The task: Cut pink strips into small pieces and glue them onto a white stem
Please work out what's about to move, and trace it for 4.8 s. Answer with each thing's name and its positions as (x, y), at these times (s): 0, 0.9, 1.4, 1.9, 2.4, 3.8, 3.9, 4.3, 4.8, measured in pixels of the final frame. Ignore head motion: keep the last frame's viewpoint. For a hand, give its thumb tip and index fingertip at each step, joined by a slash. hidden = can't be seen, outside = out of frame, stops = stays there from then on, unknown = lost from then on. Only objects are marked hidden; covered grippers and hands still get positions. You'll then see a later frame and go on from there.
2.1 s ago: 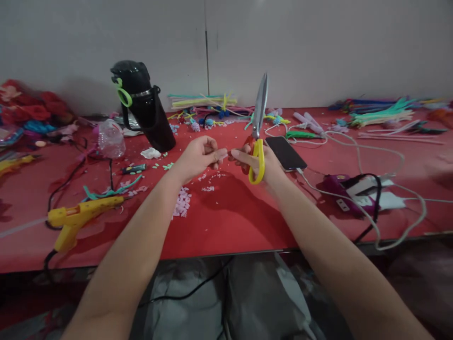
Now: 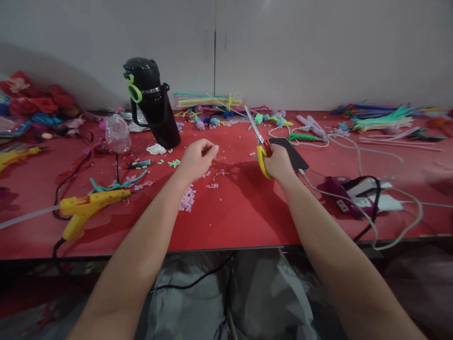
yellow and red handled scissors: (260, 141) (254, 143) (254, 139) (250, 141) (257, 139) (243, 150) (238, 153) (235, 160) (235, 160)
short pink pipe cleaner piece: (217, 148) (218, 149) (235, 160) (231, 158) (232, 159) (207, 135) (201, 132) (204, 131) (210, 135)
left hand: (236, 145)/(233, 151) (237, 146)/(234, 153) (256, 160)/(254, 168) (254, 154)/(253, 162) (250, 153)/(249, 163) (228, 134)/(227, 141) (221, 130)/(221, 137) (222, 130)/(223, 136) (227, 135)/(228, 139)
right hand: (271, 153)/(282, 154) (272, 153)/(279, 151) (253, 155)/(267, 154) (249, 158)/(264, 157) (251, 155)/(266, 155) (249, 156)/(268, 163) (247, 161)/(268, 166) (243, 168)/(266, 170) (243, 168)/(264, 170)

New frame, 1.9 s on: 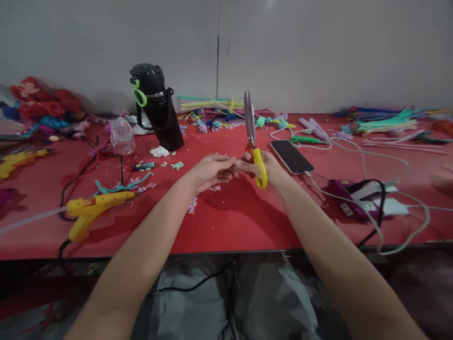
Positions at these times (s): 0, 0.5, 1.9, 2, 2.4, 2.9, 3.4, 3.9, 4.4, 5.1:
yellow and red handled scissors: (253, 144) (260, 142) (246, 153) (241, 156) (238, 162) (237, 163) (239, 163) (241, 159) (243, 162) (242, 163)
short pink pipe cleaner piece: (234, 161) (235, 161) (210, 137) (204, 135) (208, 134) (213, 137) (215, 137) (214, 141) (208, 147) (208, 147)
left hand: (257, 156)/(256, 164) (253, 156)/(252, 165) (231, 137)/(230, 144) (224, 133)/(224, 139) (226, 133)/(226, 138) (230, 138)/(231, 141) (233, 138)/(233, 143) (234, 138)/(233, 145) (224, 145)/(225, 151) (224, 144)/(219, 153)
right hand: (252, 161)/(267, 159) (254, 157)/(269, 158) (252, 159)/(270, 165) (250, 164)/(271, 168) (246, 170)/(269, 172) (245, 171)/(267, 173) (254, 167)/(268, 175) (257, 166)/(269, 173) (254, 169)/(275, 168) (254, 170)/(273, 170)

